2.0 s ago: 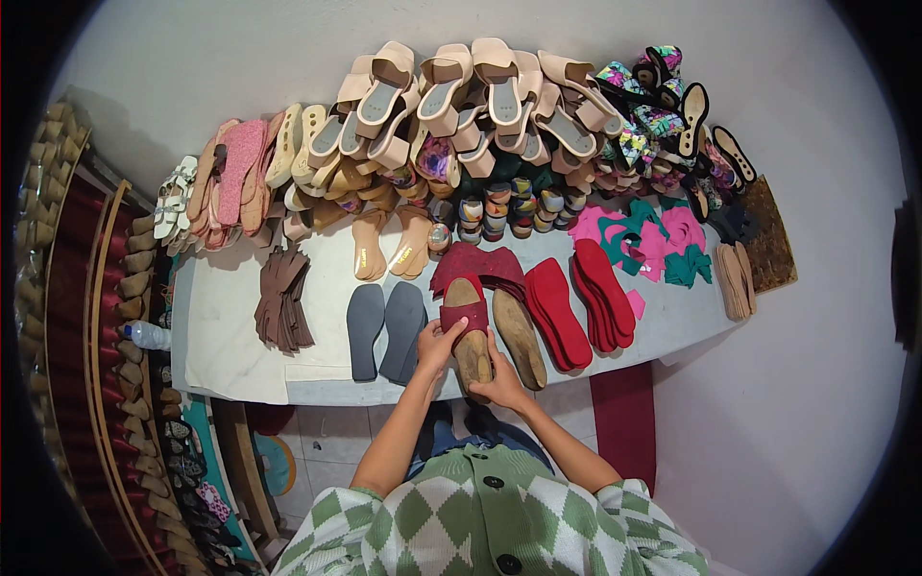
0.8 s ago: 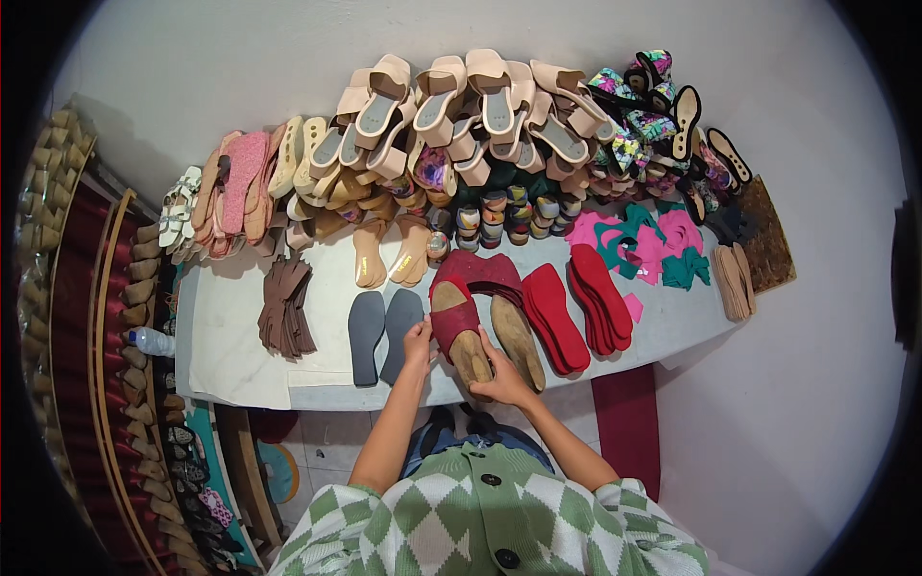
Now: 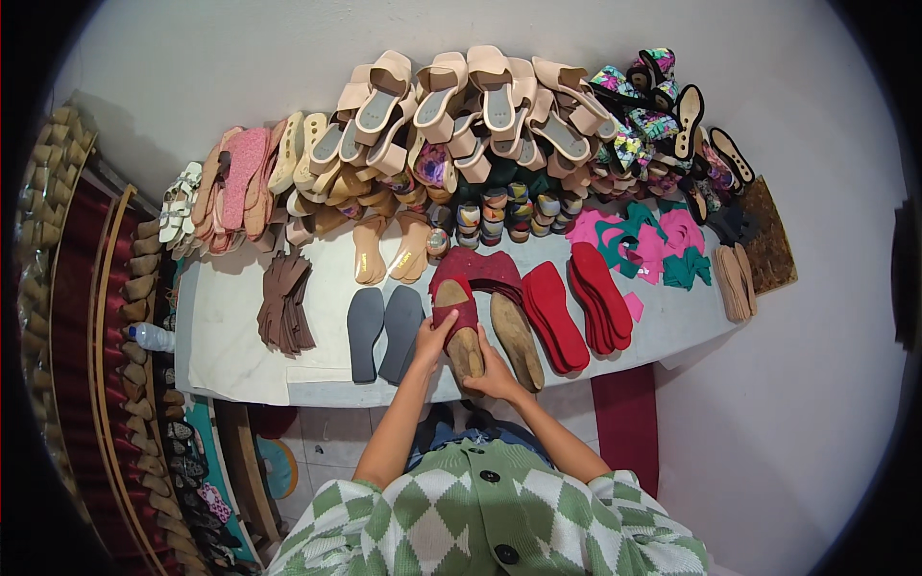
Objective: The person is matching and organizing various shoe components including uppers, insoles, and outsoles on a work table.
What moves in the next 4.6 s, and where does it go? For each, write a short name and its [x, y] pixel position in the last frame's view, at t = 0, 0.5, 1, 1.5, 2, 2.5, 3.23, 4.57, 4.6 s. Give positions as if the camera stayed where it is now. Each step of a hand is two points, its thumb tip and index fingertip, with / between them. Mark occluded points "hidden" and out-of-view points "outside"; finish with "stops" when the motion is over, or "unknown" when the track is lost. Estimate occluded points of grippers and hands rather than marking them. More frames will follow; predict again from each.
left hand: [453, 312]/[451, 315] [458, 322]/[435, 330] [458, 323]/[429, 330] [463, 322]/[436, 328] [436, 317]/[445, 321] [436, 321]/[437, 325] [439, 320]/[439, 325] [471, 328]/[459, 326] [470, 328]/[457, 326]

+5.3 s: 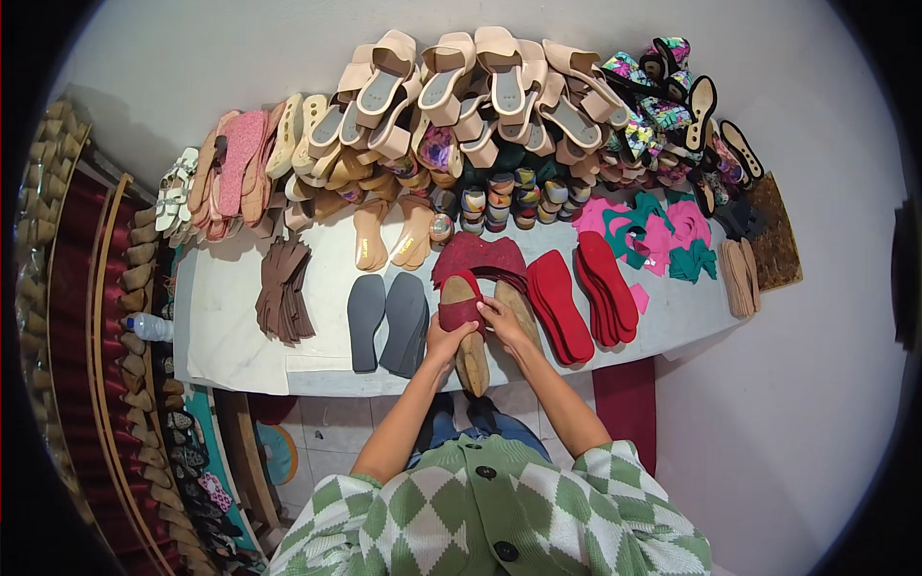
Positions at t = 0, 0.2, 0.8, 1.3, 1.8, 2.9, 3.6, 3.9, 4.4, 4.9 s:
wooden shoe last with maroon upper and red insole: [465, 330] [465, 330] [466, 330] [458, 331] [457, 330] [455, 325] [439, 319] [429, 324] [427, 337] [442, 333]
left hand: [476, 325]/[453, 312] [476, 328]/[454, 312] [476, 331]/[451, 312] [465, 327]/[443, 313] [455, 326]/[442, 312] [424, 319]/[444, 303] [406, 321]/[432, 302] [395, 332]/[418, 306] [408, 339]/[417, 320] [434, 330]/[439, 320]
right hand: [479, 303]/[476, 300] [480, 307]/[475, 301] [483, 311]/[481, 302] [474, 325]/[469, 318] [488, 329]/[477, 320] [483, 357]/[480, 318] [471, 379]/[473, 324] [473, 377]/[471, 331] [475, 389]/[468, 347] [488, 377]/[481, 340]

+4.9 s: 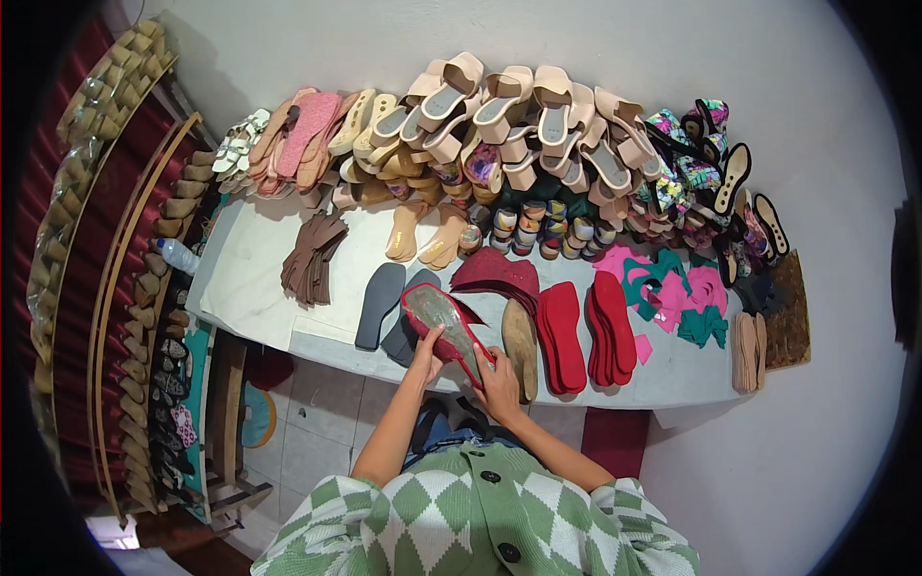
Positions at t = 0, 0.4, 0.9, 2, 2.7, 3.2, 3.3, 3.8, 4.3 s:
left hand: [440, 327]/[447, 322] [443, 325]/[442, 319] [443, 326]/[444, 322] [452, 330]/[430, 314] [447, 328]/[434, 312] [456, 326]/[442, 307] stops
right hand: [478, 384]/[480, 345] [475, 382]/[480, 346] [467, 313]/[479, 288] [463, 315]/[463, 304] [469, 339]/[467, 310] [478, 341]/[470, 314] [475, 340]/[466, 318] [473, 299]/[471, 300] [467, 301]/[470, 307]

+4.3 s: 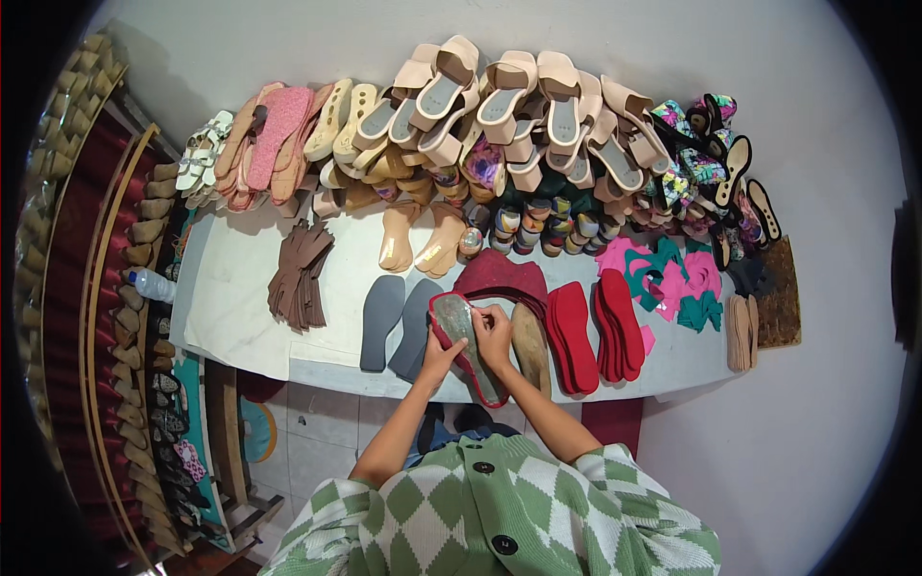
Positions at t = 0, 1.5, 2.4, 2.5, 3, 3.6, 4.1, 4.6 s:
left hand: [466, 342]/[446, 317] [472, 339]/[452, 310] [470, 339]/[451, 313] [470, 339]/[452, 314] [463, 332]/[450, 316] [481, 329]/[456, 313] [442, 320]/[457, 314] [459, 325]/[457, 310]
right hand: [475, 311]/[478, 317] [479, 305]/[475, 312] [486, 344]/[490, 328] [488, 344]/[490, 328] [476, 361]/[485, 329] [482, 361]/[488, 329] [482, 339]/[487, 321] [482, 332]/[494, 301]

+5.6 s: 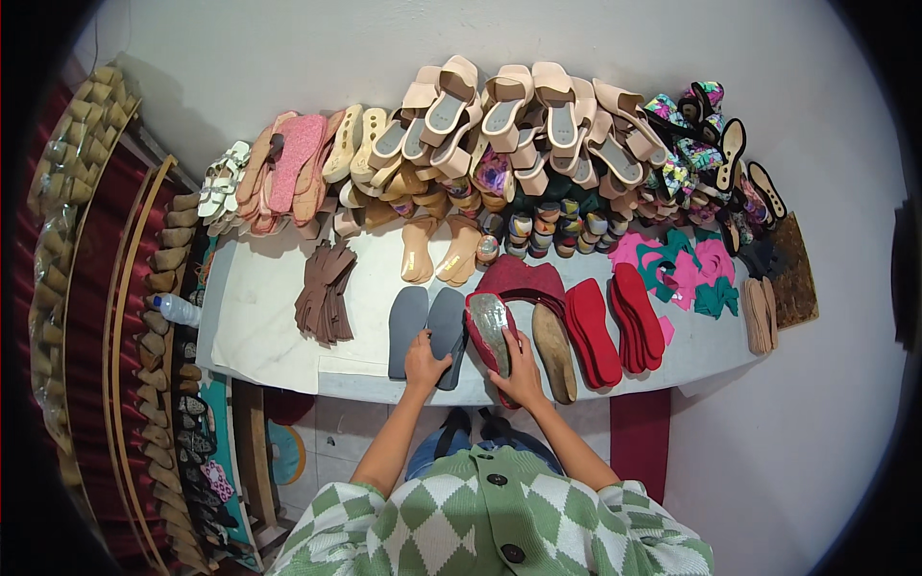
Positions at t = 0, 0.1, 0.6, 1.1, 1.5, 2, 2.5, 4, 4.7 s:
wooden shoe last with maroon upper and red insole: [493, 343] [495, 343] [512, 344] [514, 350] [512, 352] [505, 376] [496, 375] [463, 364] [375, 355]
dark grey outsole: [447, 331] [443, 329] [484, 342] [495, 338] [497, 337] [505, 331] [504, 338] [508, 337] [450, 336]
left hand: [445, 356]/[428, 334] [445, 357]/[428, 335] [470, 362]/[473, 347] [485, 363]/[486, 348] [491, 366]/[490, 352] [466, 332]/[471, 327] [471, 327]/[488, 325] [439, 364]/[444, 350] [352, 345]/[372, 338]
right hand: [493, 375]/[507, 330] [496, 374]/[509, 329] [506, 376]/[529, 331] [518, 380]/[523, 336] [519, 369]/[521, 346] [508, 376]/[525, 343] [512, 382]/[521, 348] [515, 365]/[516, 347] [470, 367]/[481, 351]

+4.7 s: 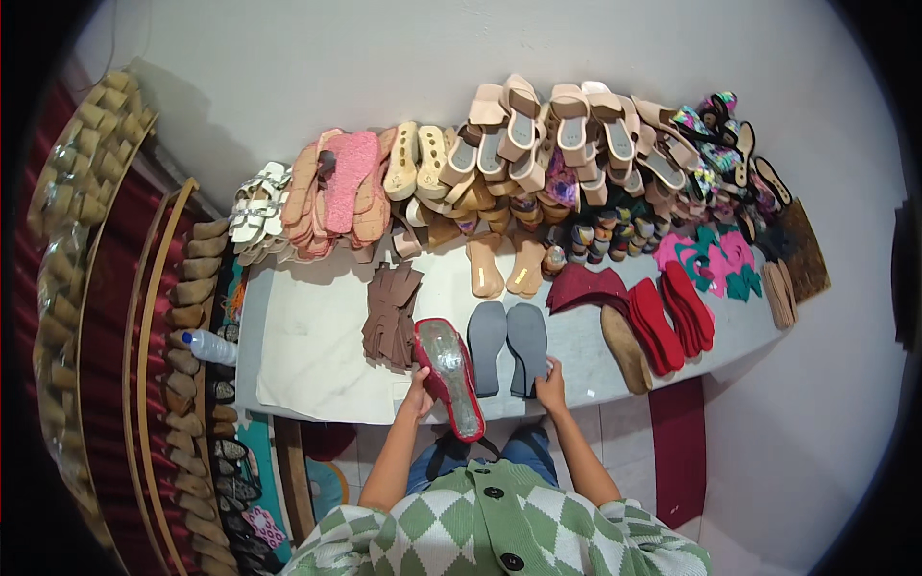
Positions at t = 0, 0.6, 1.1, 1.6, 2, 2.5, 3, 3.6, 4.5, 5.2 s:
wooden shoe last with maroon upper and red insole: [448, 376] [444, 364] [441, 360] [448, 351] [444, 363] [436, 356] [453, 355] [448, 349] [457, 356] [462, 346]
dark grey outsole: [486, 347] [486, 347] [489, 337] [463, 332] [453, 334] [479, 334] [477, 310] stops
left hand: [426, 367]/[440, 359] [421, 352]/[439, 347] [418, 354]/[432, 344] [439, 350]/[451, 341] [435, 349]/[447, 341] [411, 349]/[429, 340] [432, 348]/[444, 338] [449, 350]/[444, 340] [446, 347]/[447, 339] [453, 334]/[457, 323]
right hand: [538, 375]/[547, 358] [500, 378]/[522, 354] [485, 363]/[507, 343] [471, 375]/[481, 342] [465, 378]/[475, 345] [480, 369]/[494, 348] [475, 337]/[464, 329] [477, 349]/[477, 339] [470, 356]/[474, 346] [476, 336]/[476, 329]

